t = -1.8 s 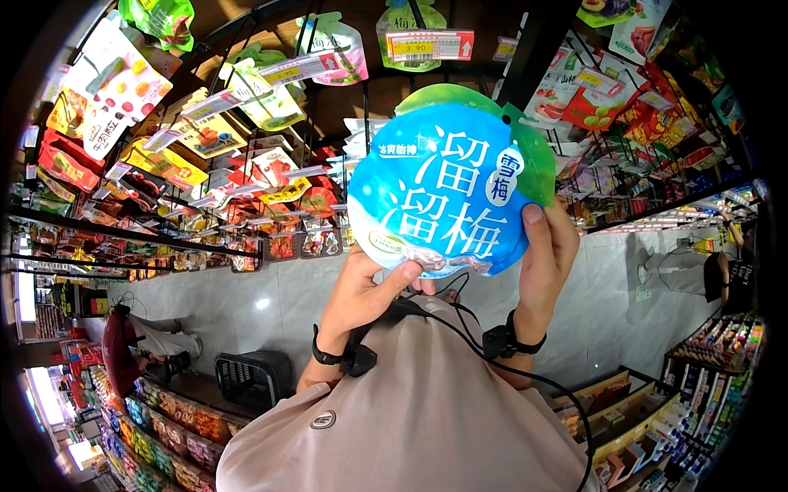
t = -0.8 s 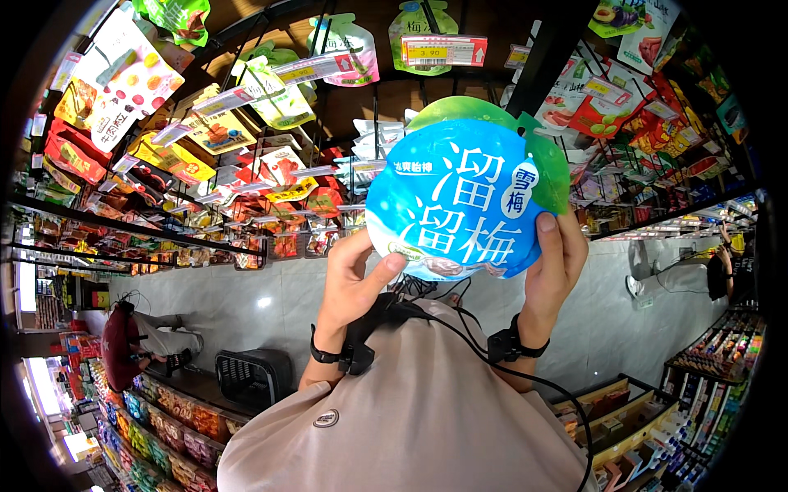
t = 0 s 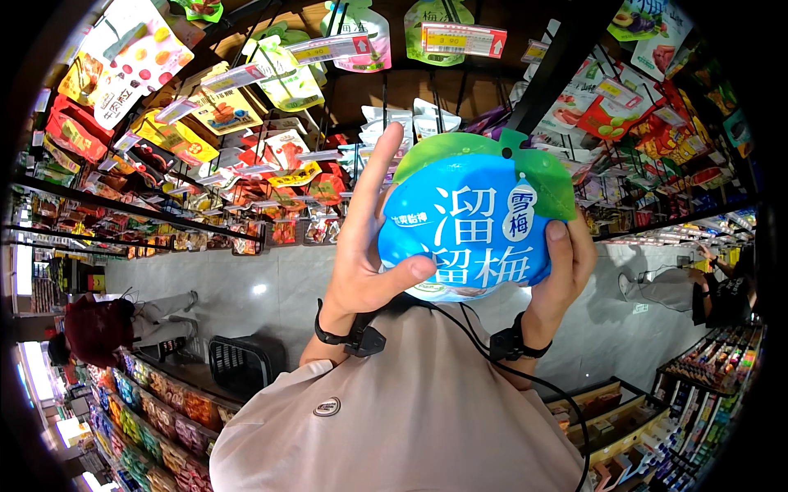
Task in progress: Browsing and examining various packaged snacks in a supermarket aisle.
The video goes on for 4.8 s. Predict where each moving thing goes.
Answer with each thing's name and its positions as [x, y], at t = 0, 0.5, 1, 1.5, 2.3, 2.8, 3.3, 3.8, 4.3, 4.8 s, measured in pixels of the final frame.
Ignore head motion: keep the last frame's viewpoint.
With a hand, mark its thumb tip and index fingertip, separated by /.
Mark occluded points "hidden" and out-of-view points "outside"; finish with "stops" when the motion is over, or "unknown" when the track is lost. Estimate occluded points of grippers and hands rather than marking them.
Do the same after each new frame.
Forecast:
blue plum snack pouch: [474, 219] [488, 240] [494, 251] [499, 252] [503, 245] [507, 243] stops
left hand: [443, 263]/[395, 136] [391, 262]/[396, 213] [383, 251]/[399, 230] [399, 257]/[397, 227] [404, 244]/[405, 220] [413, 254]/[413, 217] [421, 252]/[413, 209] [421, 240]/[408, 206] [415, 233]/[406, 205] [419, 245]/[412, 209]
right hand: [557, 221]/[551, 186] [579, 245]/[574, 201] [582, 263]/[593, 224] [585, 264]/[592, 227] [582, 260]/[595, 230] [589, 260]/[593, 225] [591, 260]/[594, 225] [586, 262]/[589, 228] stops

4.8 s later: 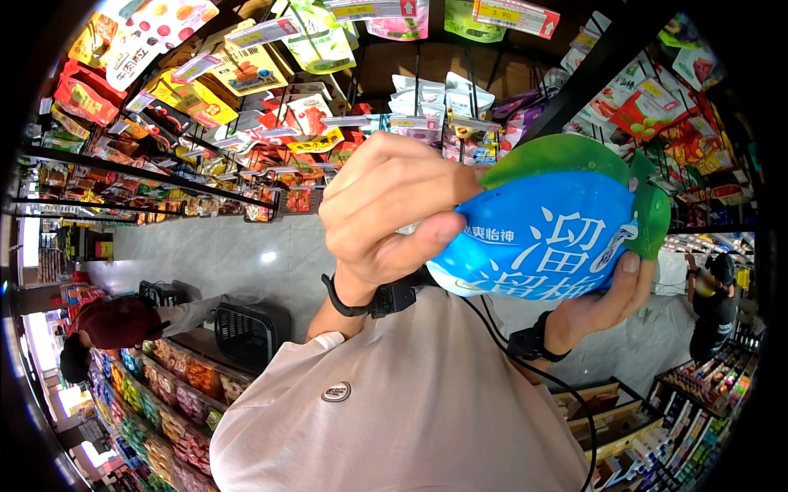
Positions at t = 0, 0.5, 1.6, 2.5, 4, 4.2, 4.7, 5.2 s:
left hand: [476, 216]/[468, 175] [476, 231]/[474, 182] [475, 238]/[478, 193] [478, 228]/[471, 189] [476, 205]/[478, 173] [472, 207]/[475, 174] [466, 218]/[472, 177] [464, 219]/[462, 176]

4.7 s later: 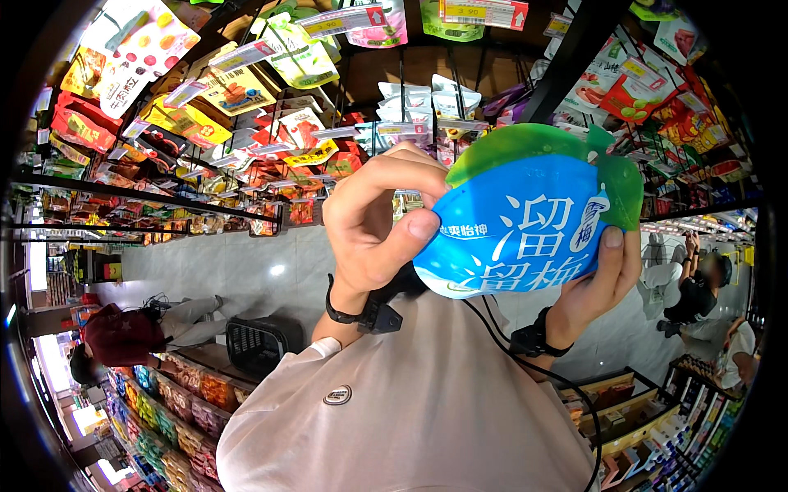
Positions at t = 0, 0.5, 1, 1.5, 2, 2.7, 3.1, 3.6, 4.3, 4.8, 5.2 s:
blue plum snack pouch: [528, 213] [528, 213] [529, 212] [529, 212] [530, 211] [530, 210] [530, 209] [531, 207] [527, 177] [533, 193] [535, 194]
left hand: [434, 223]/[439, 182] [428, 225]/[427, 182] [427, 223]/[428, 191] [420, 222]/[423, 190] [425, 226]/[427, 197] [427, 223]/[427, 194] [428, 211]/[422, 186] [405, 203]/[411, 182] [414, 158]/[409, 109] [344, 167]/[401, 156] [384, 143]/[425, 163]
right hand: [615, 224]/[607, 187] [615, 227]/[605, 187] [613, 229]/[607, 189] [617, 228]/[607, 191] [615, 228]/[608, 190] [616, 232]/[610, 189] [611, 226]/[599, 188] [606, 222]/[597, 187] [607, 205]/[596, 184] [622, 222]/[624, 186] [633, 223]/[627, 182]

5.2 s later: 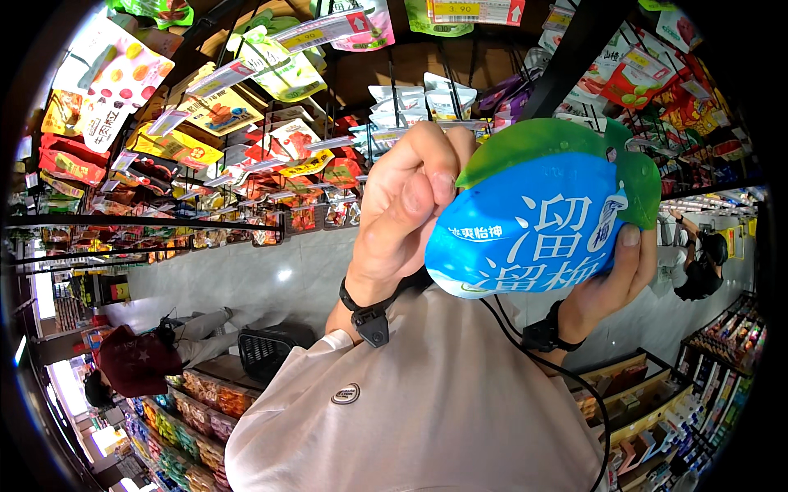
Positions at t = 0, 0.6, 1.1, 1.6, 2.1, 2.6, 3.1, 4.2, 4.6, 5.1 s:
blue plum snack pouch: [542, 209] [541, 206] [545, 207] [547, 219] [541, 241] [545, 233] [505, 181] [541, 201] [569, 197] [524, 220]
left hand: [406, 184]/[440, 190] [400, 189]/[436, 192] [406, 186]/[438, 195] [399, 200]/[430, 201] [415, 209]/[437, 194] [411, 206]/[436, 195] [416, 192]/[411, 128] [489, 227]/[492, 202] [515, 209]/[497, 165] [535, 225]/[522, 206]
right hand: [633, 224]/[627, 182] [631, 224]/[625, 179] [634, 222]/[622, 181] [634, 245]/[628, 202] [614, 296]/[608, 251] [615, 276]/[607, 234] [600, 217]/[596, 195] [611, 218]/[598, 198] [617, 208]/[606, 200] [569, 222]/[562, 209]

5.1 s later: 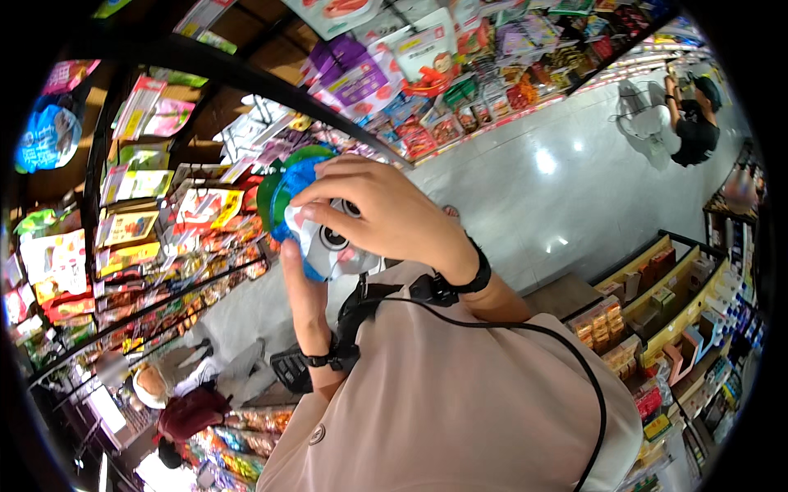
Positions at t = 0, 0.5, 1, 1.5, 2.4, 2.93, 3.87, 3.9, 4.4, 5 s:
blue plum snack pouch: [314, 215] [328, 227] [239, 211] [199, 263] hidden [30, 164] [36, 156] stops
yellow-green plum jelly pouch: [142, 183] [142, 183] [142, 183] [142, 183] [142, 183] [142, 183] [142, 183] [142, 183] [142, 183] [135, 202]
left hand: [288, 233]/[307, 201] [282, 241]/[291, 235] [267, 284]/[218, 232] [197, 315]/[187, 284] [180, 326]/[173, 312] [184, 314]/[183, 300] [190, 320]/[184, 307] [192, 322]/[184, 308] [200, 311]/[186, 296] [191, 323]/[176, 308]
right hand: [315, 210]/[309, 196] [327, 214]/[335, 190] [214, 290]/[190, 247] [159, 298]/[146, 269] unknown

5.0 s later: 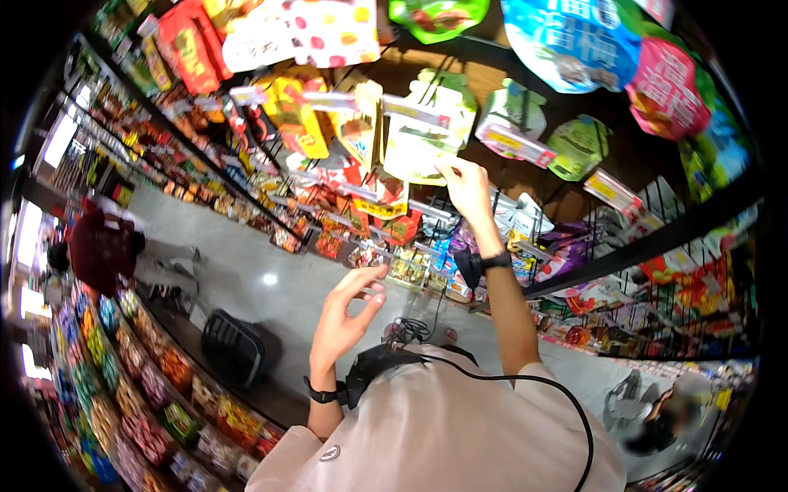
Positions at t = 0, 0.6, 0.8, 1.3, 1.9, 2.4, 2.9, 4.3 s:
yellow-green plum jelly pouch: [426, 133] [468, 225] [492, 229] [510, 237] [508, 244] stops
left hand: [382, 296]/[386, 266] [398, 290]/[381, 270] [408, 298]/[397, 281] [417, 293]/[416, 278] [428, 300]/[420, 284] [432, 300]/[422, 286] [431, 297]/[424, 283] [416, 295]/[420, 289]
right hand: [439, 164]/[442, 161] [475, 266]/[474, 265] [504, 276]/[502, 268] [524, 281]/[527, 270] [530, 277]/[531, 263] [532, 276]/[532, 260] [519, 278]/[523, 263] [523, 278]/[518, 267]

